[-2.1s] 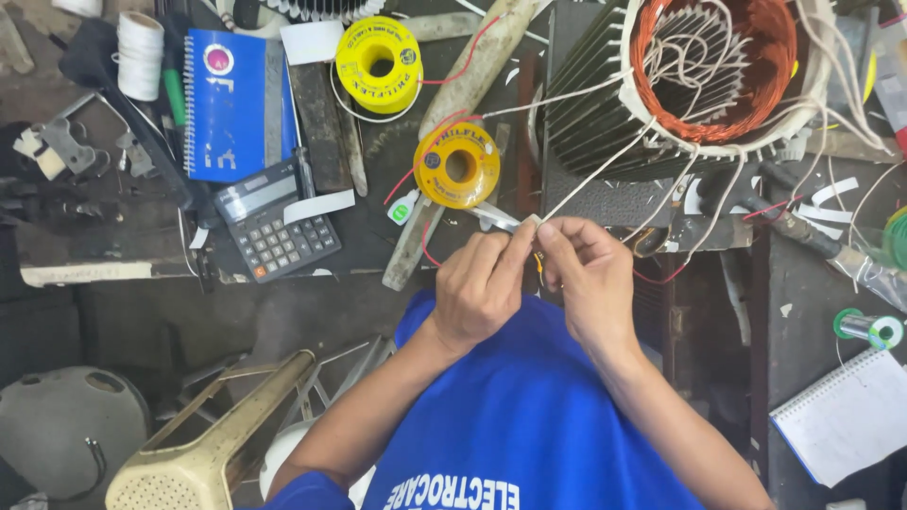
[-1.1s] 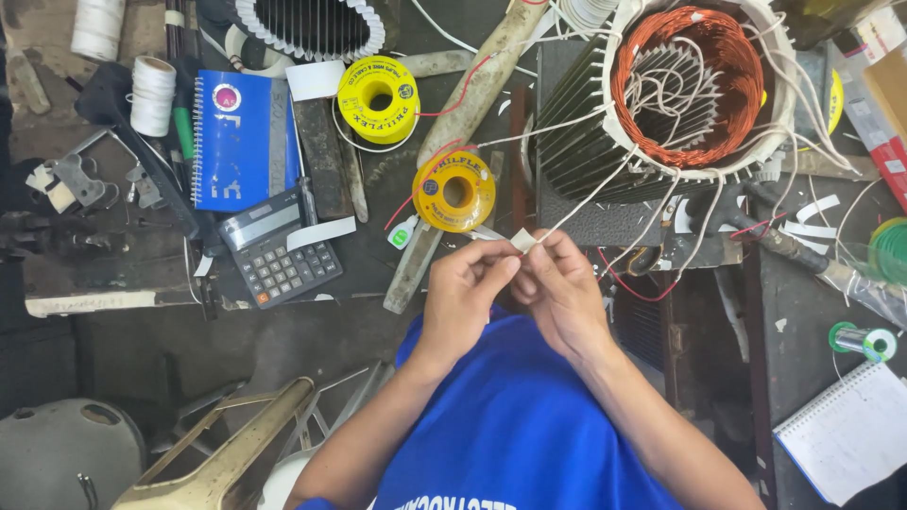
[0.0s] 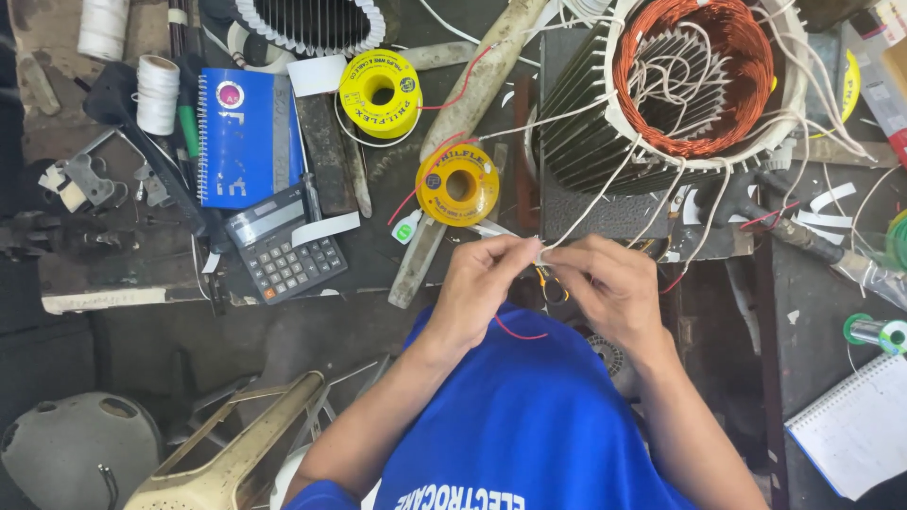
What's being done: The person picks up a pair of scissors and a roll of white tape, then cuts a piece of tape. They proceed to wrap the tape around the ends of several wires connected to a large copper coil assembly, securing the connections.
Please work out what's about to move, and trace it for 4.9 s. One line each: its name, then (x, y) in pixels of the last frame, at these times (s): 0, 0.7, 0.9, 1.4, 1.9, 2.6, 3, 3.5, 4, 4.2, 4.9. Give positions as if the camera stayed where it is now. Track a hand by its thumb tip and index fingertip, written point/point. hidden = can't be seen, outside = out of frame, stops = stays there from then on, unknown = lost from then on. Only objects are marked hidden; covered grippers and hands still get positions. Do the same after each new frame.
white-sleeved wire with red end: (553, 245) (539, 248) (538, 249) (537, 249) (539, 246) (545, 255) (553, 249) (548, 241) (545, 240) (545, 241) (535, 250)
left hand: (537, 244)/(546, 250) (538, 255)/(536, 247) (535, 252)/(532, 247) (533, 253)/(530, 249) (538, 250)/(531, 238) (527, 269)/(522, 272) (533, 272)/(531, 274) (530, 270)/(530, 276) (520, 268)/(525, 255) (532, 261)/(534, 242) (533, 257)/(535, 256)
right hand: (546, 263)/(538, 255) (549, 244)/(543, 241) (553, 246)/(546, 243) (548, 243)/(541, 242) (540, 244)/(539, 247) (562, 274)/(553, 267) (551, 261)/(551, 258) (546, 249)/(531, 251) (548, 259)/(541, 248) (568, 250)/(561, 232) (535, 249)/(534, 245)

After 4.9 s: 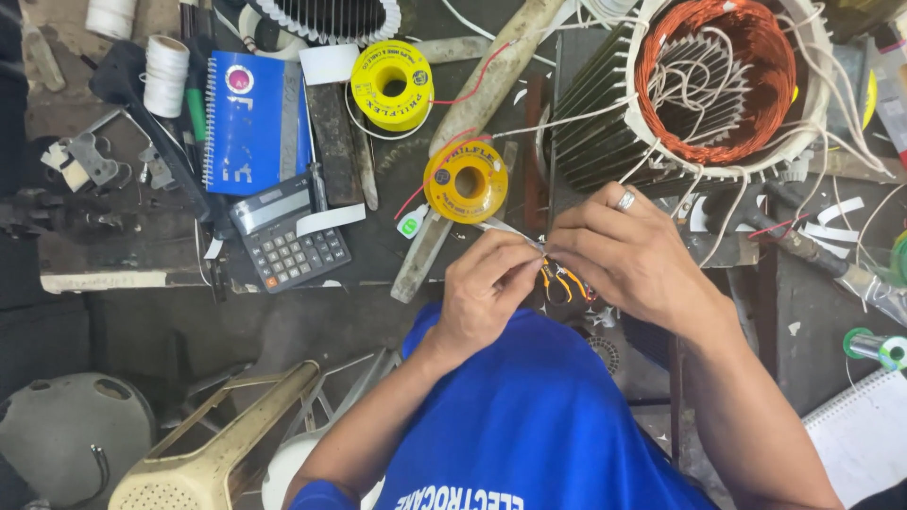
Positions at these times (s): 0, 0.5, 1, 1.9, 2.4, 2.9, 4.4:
left hand: (543, 257)/(545, 256) (543, 251)/(550, 257) (547, 255)/(544, 253) (528, 258)/(522, 265) (535, 266)/(531, 272) (530, 265)/(531, 271) (535, 274)/(540, 286)
right hand: (547, 250)/(545, 245) (573, 266)/(555, 264) (566, 251)/(556, 249) (598, 252)/(608, 239) (549, 249)/(535, 256) (548, 250)/(529, 249) (558, 250)/(542, 251)

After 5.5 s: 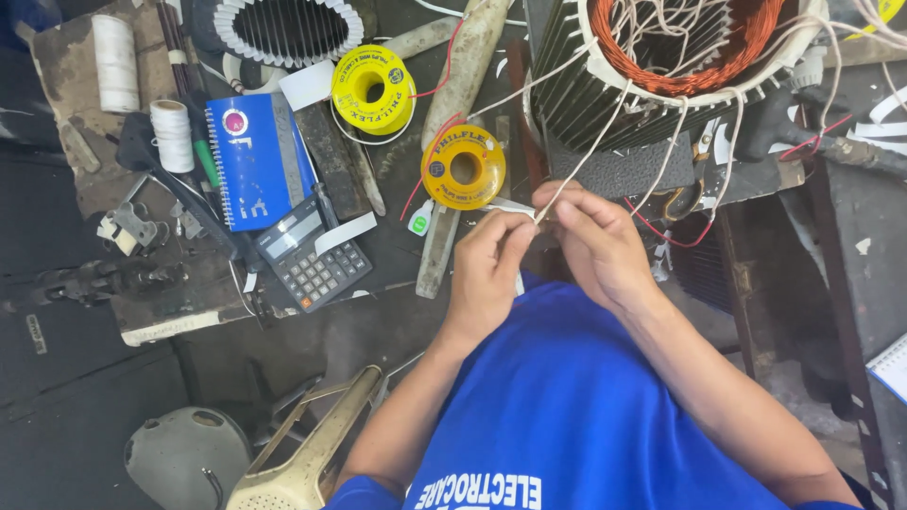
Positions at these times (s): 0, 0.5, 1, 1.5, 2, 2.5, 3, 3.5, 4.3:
orange-handled scissors: (533, 213) (533, 213) (533, 213) (533, 213) (533, 213) (535, 225) (548, 229) (544, 236) (568, 276)
roll of white tape: (519, 282) (519, 282) (519, 282) (519, 282) (502, 278) (506, 276) (507, 276) (492, 284) (489, 285)
white-sleeved wire with red end: (543, 211) (541, 214) (543, 208) (525, 185) (520, 203) stops
small piece of white tape: (539, 217) (538, 217) (538, 212) (518, 190) (517, 202) stops
left hand: (528, 221)/(537, 228) (533, 224)/(536, 216) (540, 219)/(541, 216) (521, 195)/(518, 191) (497, 269)/(502, 261) (499, 284)/(501, 271) (521, 307)/(486, 248) (494, 270)/(472, 244) (483, 254)/(479, 260)
right hand: (555, 203)/(534, 205) (550, 205)/(535, 208) (550, 204)/(540, 199) (524, 287)/(523, 278) (592, 264)/(590, 243) (585, 260)/(589, 219) (595, 264)/(599, 225) (602, 260)/(601, 225) (660, 310)/(630, 278)

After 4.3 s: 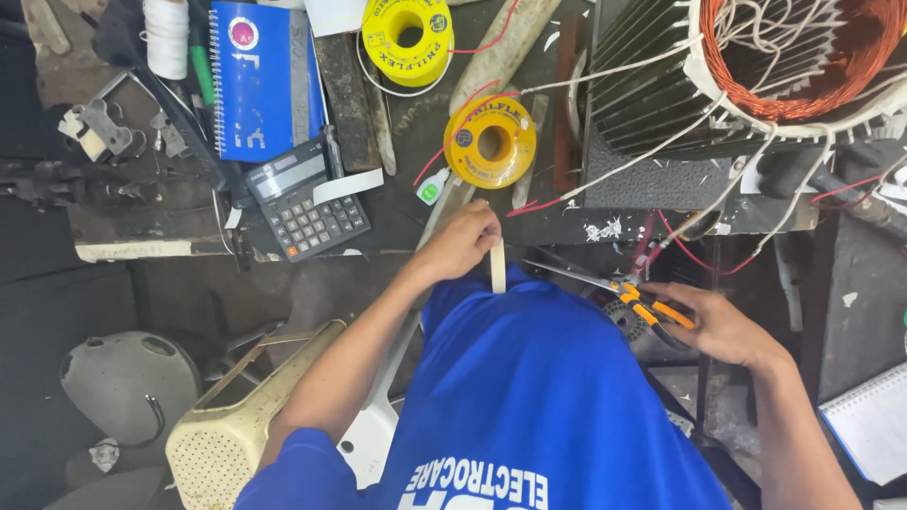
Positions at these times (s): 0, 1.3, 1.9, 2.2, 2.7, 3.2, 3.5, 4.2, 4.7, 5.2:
orange-handled scissors: (621, 289) (626, 293) (599, 270) (582, 261) (572, 252) (570, 251) (576, 221) stops
small piece of white tape: hidden hidden hidden hidden hidden (498, 235) (471, 205) (548, 233) (568, 213) (571, 225)
left hand: (496, 236)/(491, 242) (489, 242)/(495, 241) (489, 233)/(494, 240) (490, 226)/(490, 237) (494, 225)/(493, 231) (494, 223)/(492, 230) (464, 199)/(464, 200) (531, 240)/(542, 227) (566, 242)/(577, 228) (562, 220)/(568, 208)
right hand: (660, 325)/(637, 288) (669, 321)/(646, 280) (639, 294)/(617, 260) (622, 288)/(602, 253) (611, 278)/(596, 246) (613, 267)/(596, 246) (605, 255)/(604, 217) (607, 323)/(596, 296) (570, 235)/(582, 209) (573, 219)/(586, 204)

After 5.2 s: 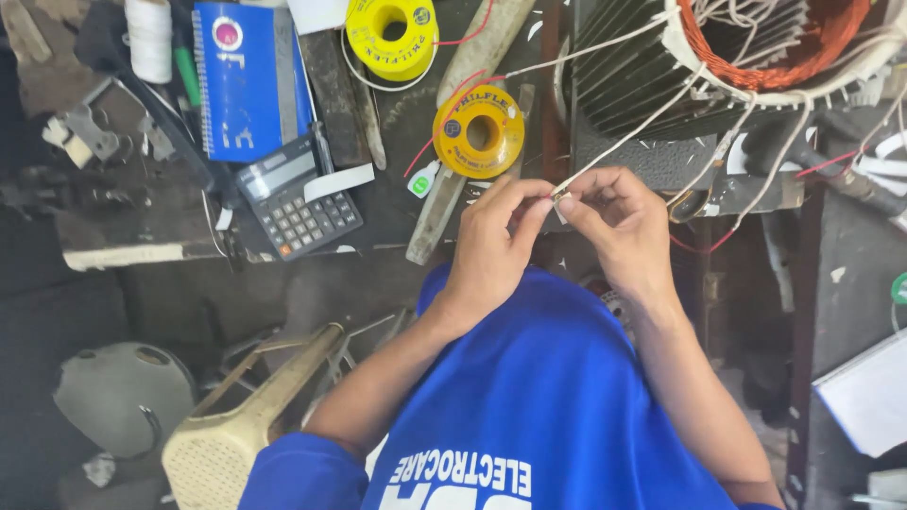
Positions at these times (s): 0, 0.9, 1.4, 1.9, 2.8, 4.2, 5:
white-sleeved wire with red end: (561, 187) (561, 187) (563, 186) (559, 182) (551, 176) (577, 194) (583, 193)
left hand: (550, 202)/(555, 190) (542, 205)/(553, 189) (550, 206)/(555, 195) (546, 191)/(550, 198) (546, 195)/(547, 180) (556, 220)/(552, 225) (570, 199)/(570, 193)
right hand: (561, 202)/(573, 187) (556, 194)/(610, 180) (555, 193)/(609, 179) (555, 184)/(598, 167) (555, 178)/(552, 171) (569, 202)/(564, 197) (576, 205)/(562, 209)

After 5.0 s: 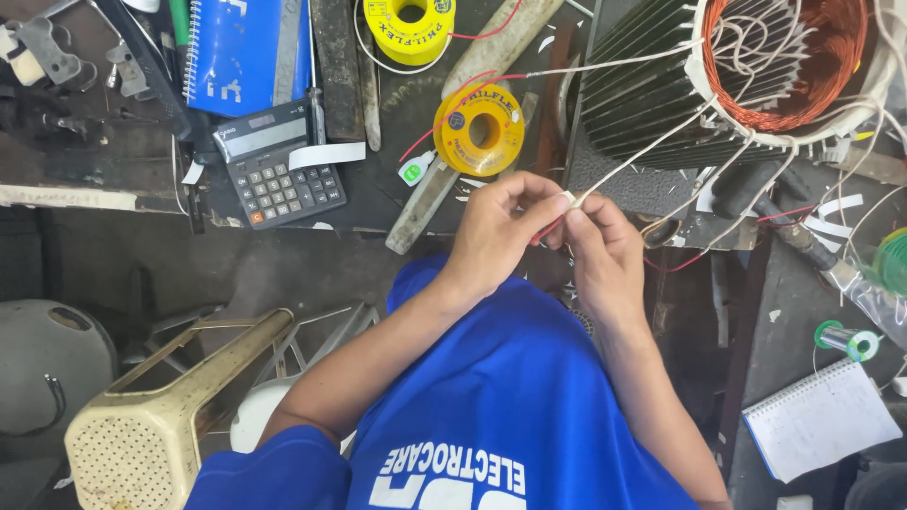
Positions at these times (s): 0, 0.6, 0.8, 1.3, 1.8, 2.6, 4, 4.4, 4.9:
white-sleeved wire with red end: (578, 201) (588, 214) (589, 226) (599, 228) (593, 216) (580, 204) (572, 201) (567, 198) (567, 189)
small piece of white tape: (568, 198) (582, 217) (582, 226) (595, 234) (593, 225) (577, 212) hidden hidden hidden
left hand: (569, 204)/(568, 198) (582, 227)/(578, 217) (528, 176)/(558, 201) (601, 229)/(614, 230) (590, 226)/(585, 231) (574, 213)/(570, 217) (562, 207)/(560, 210) (555, 198)/(544, 221) (554, 187)/(535, 219)
right hand: (572, 211)/(557, 213) (580, 228)/(565, 223) (586, 243)/(572, 239) (593, 251)/(569, 263) (606, 246)/(616, 234) (581, 219)/(581, 210) (580, 202)/(576, 196) (574, 205)/(574, 190) (606, 189)/(623, 150)

